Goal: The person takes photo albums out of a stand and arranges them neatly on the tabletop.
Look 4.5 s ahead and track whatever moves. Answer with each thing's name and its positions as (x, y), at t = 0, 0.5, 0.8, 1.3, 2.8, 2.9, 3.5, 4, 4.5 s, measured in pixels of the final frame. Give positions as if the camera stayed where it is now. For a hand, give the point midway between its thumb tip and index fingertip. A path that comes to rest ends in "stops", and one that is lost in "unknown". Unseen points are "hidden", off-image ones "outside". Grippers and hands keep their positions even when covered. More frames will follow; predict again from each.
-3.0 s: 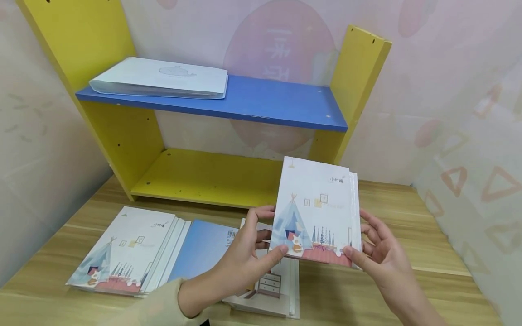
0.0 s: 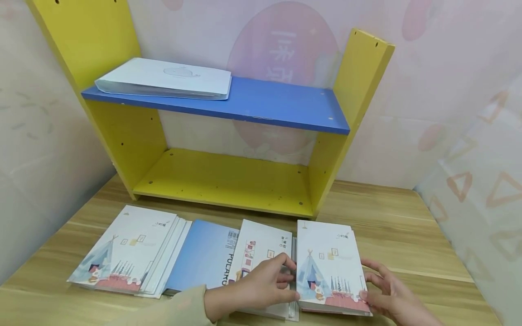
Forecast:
white photo album with blue tent cover: (330, 266) (330, 270) (329, 272) (329, 275) (325, 278) stops
left hand: (291, 283) (290, 287) (290, 289) (290, 294) (288, 294) (287, 293) (281, 286) (262, 269) (235, 236)
right hand: (352, 274) (349, 278) (350, 280) (348, 287) (348, 284) (348, 283) (343, 269) (333, 259) (321, 250)

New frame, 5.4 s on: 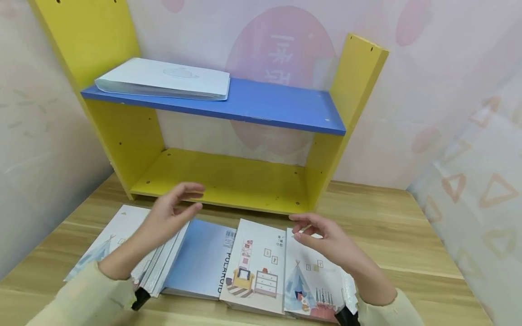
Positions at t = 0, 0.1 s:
left hand: (198, 197) (190, 187)

